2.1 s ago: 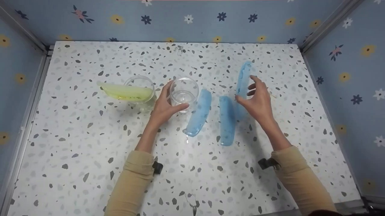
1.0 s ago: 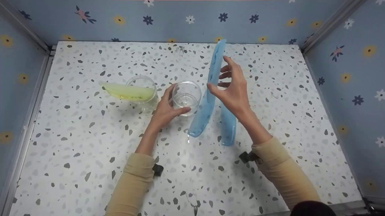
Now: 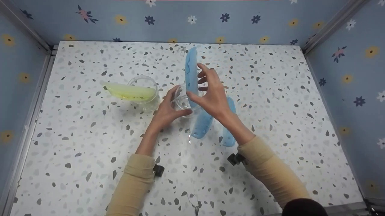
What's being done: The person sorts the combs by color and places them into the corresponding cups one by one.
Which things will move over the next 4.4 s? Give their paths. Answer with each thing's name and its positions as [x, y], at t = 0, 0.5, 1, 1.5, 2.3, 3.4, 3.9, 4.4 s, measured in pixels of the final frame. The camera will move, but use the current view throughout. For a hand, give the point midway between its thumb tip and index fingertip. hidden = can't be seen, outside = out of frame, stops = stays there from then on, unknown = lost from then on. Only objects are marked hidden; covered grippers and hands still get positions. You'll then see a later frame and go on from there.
blue plastic comb: [191, 76] [186, 82] [184, 89] [181, 95] stops
right hand: [188, 76] [184, 83] [182, 88] [191, 84] [220, 94] unknown

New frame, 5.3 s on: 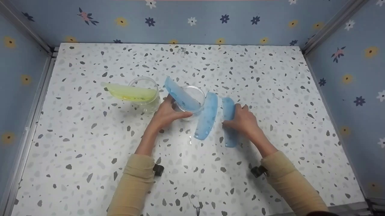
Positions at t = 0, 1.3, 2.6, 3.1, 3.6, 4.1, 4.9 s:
blue plastic comb: [229, 121] [231, 111] [229, 93] [225, 82] [216, 75] [204, 76] [195, 83]
right hand: [226, 112] [230, 100] [227, 83] [223, 75] [214, 68] [202, 67] [192, 78]

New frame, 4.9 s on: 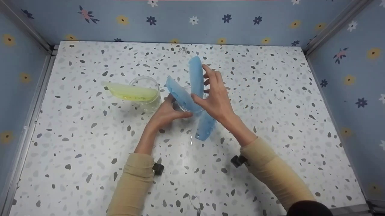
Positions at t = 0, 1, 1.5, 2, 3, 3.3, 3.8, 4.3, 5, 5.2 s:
blue plastic comb: [197, 83] [185, 92] stops
blue plastic comb: [206, 123] [206, 123] [206, 123] [206, 123] [207, 117] [208, 117] [209, 117] [211, 117] [215, 120] [216, 118]
right hand: [193, 78] [201, 88] [207, 99] [207, 115] [203, 121] [204, 122] [206, 123] [207, 123] [211, 118] [210, 115]

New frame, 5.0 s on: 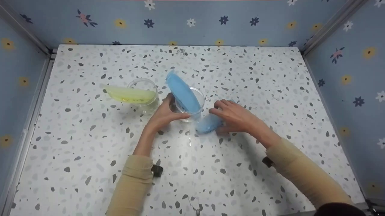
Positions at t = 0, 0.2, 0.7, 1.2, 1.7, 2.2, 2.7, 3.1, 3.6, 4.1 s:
blue plastic comb: [213, 121] [214, 119] [216, 110] [217, 90] [213, 79] [202, 78] [196, 81] [193, 86] [182, 93] [182, 94]
right hand: [209, 119] [209, 116] [210, 108] [212, 91] [207, 77] [196, 77] [190, 80] [188, 84] [190, 87] [193, 91]

